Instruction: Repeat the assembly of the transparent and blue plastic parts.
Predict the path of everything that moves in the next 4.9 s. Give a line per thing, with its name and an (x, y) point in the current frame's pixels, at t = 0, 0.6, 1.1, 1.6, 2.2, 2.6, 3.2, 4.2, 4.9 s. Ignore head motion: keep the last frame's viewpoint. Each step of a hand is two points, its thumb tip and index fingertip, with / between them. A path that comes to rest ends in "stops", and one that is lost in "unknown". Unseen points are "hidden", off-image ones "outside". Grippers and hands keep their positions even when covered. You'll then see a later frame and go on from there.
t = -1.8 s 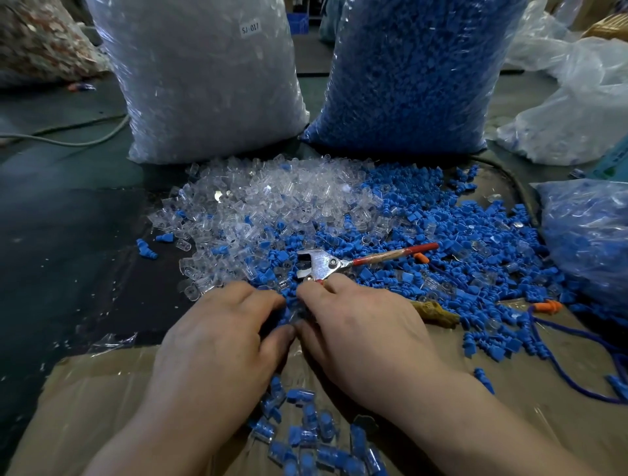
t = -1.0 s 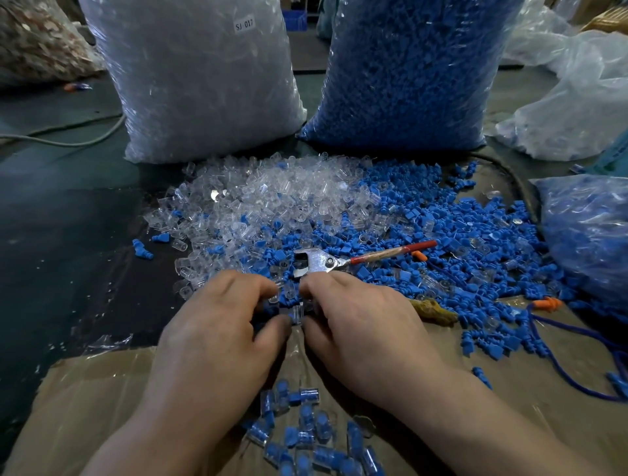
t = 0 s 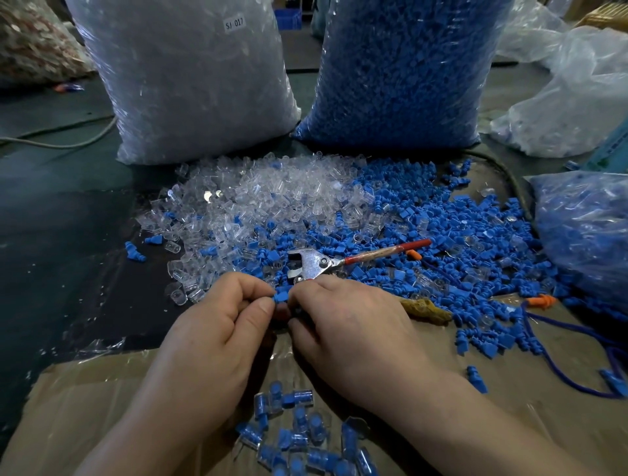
red and yellow handled pliers: (325, 263) (325, 263) (325, 263) (325, 263) (325, 263) (325, 263) (325, 263) (304, 277) (305, 282)
small blue plastic plug: (281, 296) (270, 294) (251, 279) (273, 294) (289, 305) (286, 301) (287, 310) (249, 286) (251, 287)
small transparent plastic cap: hidden (308, 305) (313, 297) (294, 312) (298, 306) (294, 303) (286, 298) (248, 276) (253, 277)
left hand: (268, 299)/(281, 291) (258, 305)/(280, 279) (258, 295)/(262, 282) (281, 312)/(274, 292) (294, 317)/(281, 300) (301, 315)/(290, 287) (295, 332)/(285, 304) (248, 302)/(246, 283) (254, 303)/(248, 281)
right hand: (280, 313)/(287, 306) (315, 304)/(289, 298) (307, 276)/(297, 283) (292, 319)/(294, 309) (295, 312)/(285, 301) (296, 312)/(287, 302) (302, 303)/(285, 283) (320, 304)/(325, 272) (310, 324)/(315, 269)

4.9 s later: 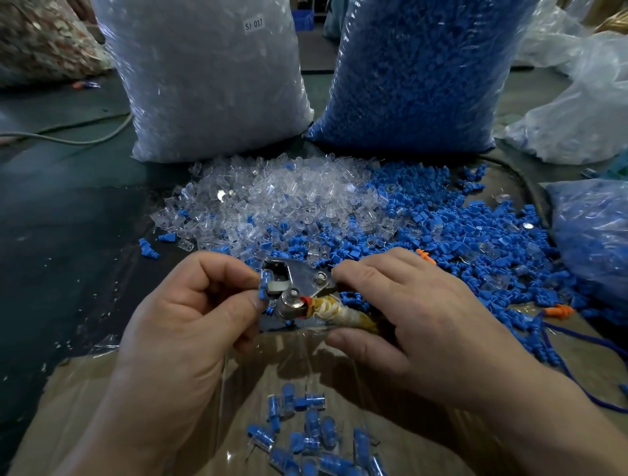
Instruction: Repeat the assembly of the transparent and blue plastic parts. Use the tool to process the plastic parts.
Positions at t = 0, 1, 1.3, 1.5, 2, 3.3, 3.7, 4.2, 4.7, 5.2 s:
red and yellow handled pliers: (318, 285) (320, 288) (327, 288) (341, 263) (333, 263) stops
small blue plastic plug: (264, 288) (270, 298) (267, 307) (276, 309) (298, 313) hidden hidden hidden hidden hidden
small transparent plastic cap: (266, 278) (269, 293) (269, 297) hidden hidden hidden hidden hidden hidden hidden
small transparent plastic cap: hidden hidden hidden hidden hidden hidden hidden hidden (259, 289) (273, 295)
left hand: (267, 304)/(261, 282) (268, 301)/(266, 283) (257, 320)/(264, 308) (274, 313)/(279, 306) (292, 316)/(292, 306) (268, 317)/(263, 278) (280, 316)/(278, 309) (292, 305)/(299, 277) (257, 289)/(260, 282) (273, 309)/(275, 293)
right hand: (323, 328)/(328, 272) (333, 333)/(337, 279) (340, 333)/(344, 275) (347, 301)/(361, 255) (305, 318)/(314, 318) (280, 321)/(295, 299) (298, 309)/(306, 307) (300, 298)/(302, 294) (272, 332)/(284, 308) (311, 294)/(307, 289)

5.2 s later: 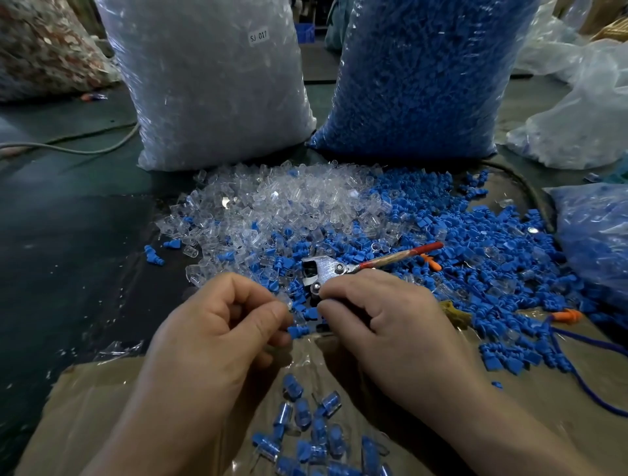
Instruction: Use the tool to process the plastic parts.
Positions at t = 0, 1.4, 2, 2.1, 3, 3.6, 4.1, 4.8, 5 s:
red and yellow handled pliers: (339, 269) (339, 269) (323, 280) (320, 283) (340, 273) stops
small transparent plastic cap: (283, 301) hidden (267, 276) (265, 276) hidden hidden hidden hidden hidden
small blue plastic plug: hidden (290, 308) (265, 286) (264, 287) (289, 318) (315, 316) (322, 327) (335, 397) (335, 397)
left hand: (283, 315)/(284, 299) (288, 322)/(289, 301) (262, 308)/(265, 280) (262, 307)/(265, 278) (282, 324)/(286, 306) (322, 317)/(322, 309) (323, 327)/(324, 336) (299, 323)/(285, 317) (320, 332)/(309, 282)
right hand: (320, 299)/(316, 295) (356, 304)/(364, 257) (342, 329)/(333, 277) (338, 333)/(332, 279) (346, 309)/(364, 265) (318, 323)/(324, 322) (317, 333)/(331, 367) (333, 364)/(348, 365) (299, 340)/(312, 307)

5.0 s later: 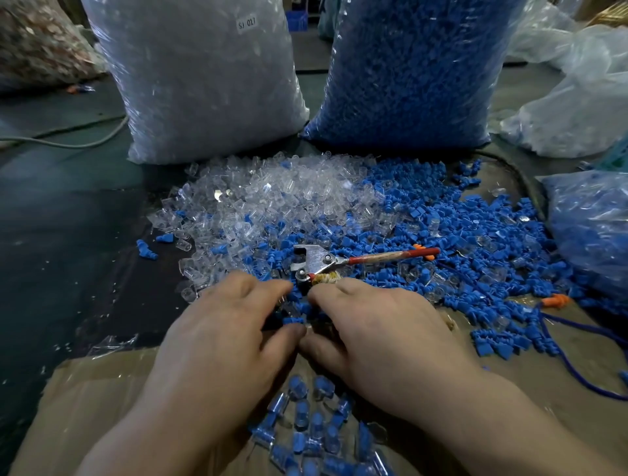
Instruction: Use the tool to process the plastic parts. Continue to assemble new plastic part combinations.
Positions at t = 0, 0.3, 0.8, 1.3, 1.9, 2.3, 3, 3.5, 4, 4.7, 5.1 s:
red and yellow handled pliers: (328, 260) (328, 260) (328, 260) (328, 260) (328, 260) (328, 260) (328, 260) (326, 260) (308, 272) (315, 276) (325, 270)
small transparent plastic cap: hidden hidden (281, 292) (292, 301) (283, 298) (289, 300) (298, 311) (276, 290) (256, 271) (263, 273) (258, 268)
small blue plastic plug: hidden hidden hidden hidden hidden hidden hidden (286, 297) (255, 281) (261, 283) (261, 279)
left hand: (308, 322)/(299, 273) (300, 324)/(305, 308) (300, 307)/(288, 284) (297, 310)/(297, 299) (293, 322)/(280, 296) (294, 319)/(288, 290) (310, 333)/(306, 305) (284, 311)/(282, 297) (250, 298)/(253, 279) (261, 296)/(257, 280) (255, 288)/(250, 271)
right hand: (287, 330)/(301, 298) (292, 319)/(304, 313) (294, 321)/(309, 319) (289, 334)/(302, 316) (309, 310)/(308, 304) (309, 313)/(299, 287) (312, 320)/(284, 291) (342, 294)/(353, 250) (339, 308)/(334, 273) (328, 324)/(330, 276) (336, 312)/(346, 270)

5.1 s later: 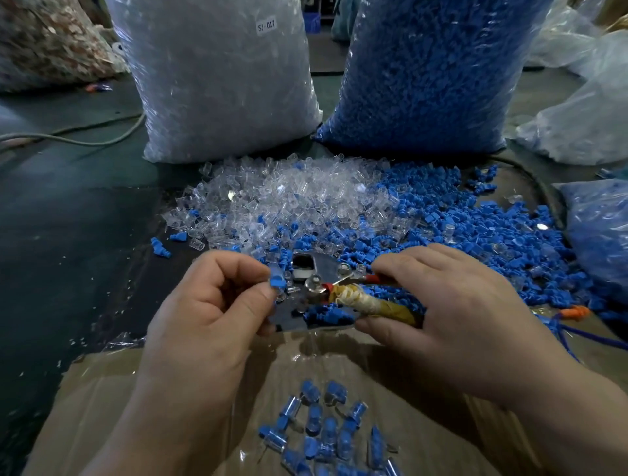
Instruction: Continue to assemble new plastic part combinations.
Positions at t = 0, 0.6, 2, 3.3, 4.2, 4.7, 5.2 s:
red and yellow handled pliers: (342, 275) (346, 262) stops
small transparent plastic cap: (276, 271) hidden (307, 393) stops
small blue plastic plug: (278, 282) (319, 321) (322, 396) stops
small transparent plastic cap: hidden hidden hidden (294, 289) (309, 298) (322, 312) (328, 305)
small blue plastic plug: hidden hidden hidden (341, 292) (327, 305) (330, 311) (331, 309)
left hand: (273, 291)/(268, 274) (314, 320)/(321, 304) (278, 309)/(272, 294) (283, 294)/(295, 273) (306, 318)/(311, 290) (318, 323)/(325, 299) (334, 330)/(323, 294)
right hand: (354, 318)/(362, 275) (321, 325)/(327, 315) (319, 326)/(333, 306) (346, 291)/(342, 285) (335, 310)/(322, 299) (339, 309)/(327, 300) (330, 298)/(329, 297)

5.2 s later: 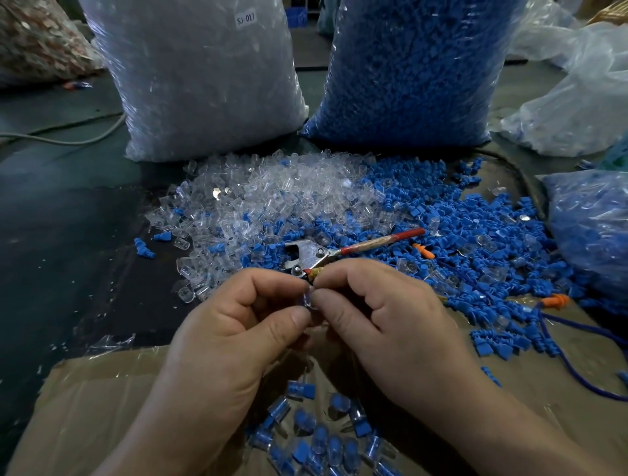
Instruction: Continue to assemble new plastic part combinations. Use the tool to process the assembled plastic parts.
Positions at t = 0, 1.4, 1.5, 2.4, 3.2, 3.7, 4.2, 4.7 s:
red and yellow handled pliers: (321, 253) (328, 254) (328, 227) (310, 272) (318, 250) stops
small transparent plastic cap: (308, 299) (276, 279) (270, 276) hidden hidden hidden hidden hidden
small blue plastic plug: (311, 303) (275, 289) (268, 285) (255, 278) (275, 296) (289, 307) hidden hidden
left hand: (314, 325)/(304, 289) (270, 306)/(276, 286) (266, 301)/(270, 281) (250, 298)/(257, 274) (287, 311)/(286, 285) (276, 293)/(290, 319) (296, 334)/(286, 311) (316, 352)/(310, 339)
right hand: (310, 292)/(310, 292) (342, 282)/(352, 253) (343, 263)/(353, 235) (324, 319)/(327, 267) (306, 306)/(317, 283) (283, 314)/(297, 327) (320, 303)/(360, 316) (332, 306)/(333, 314)

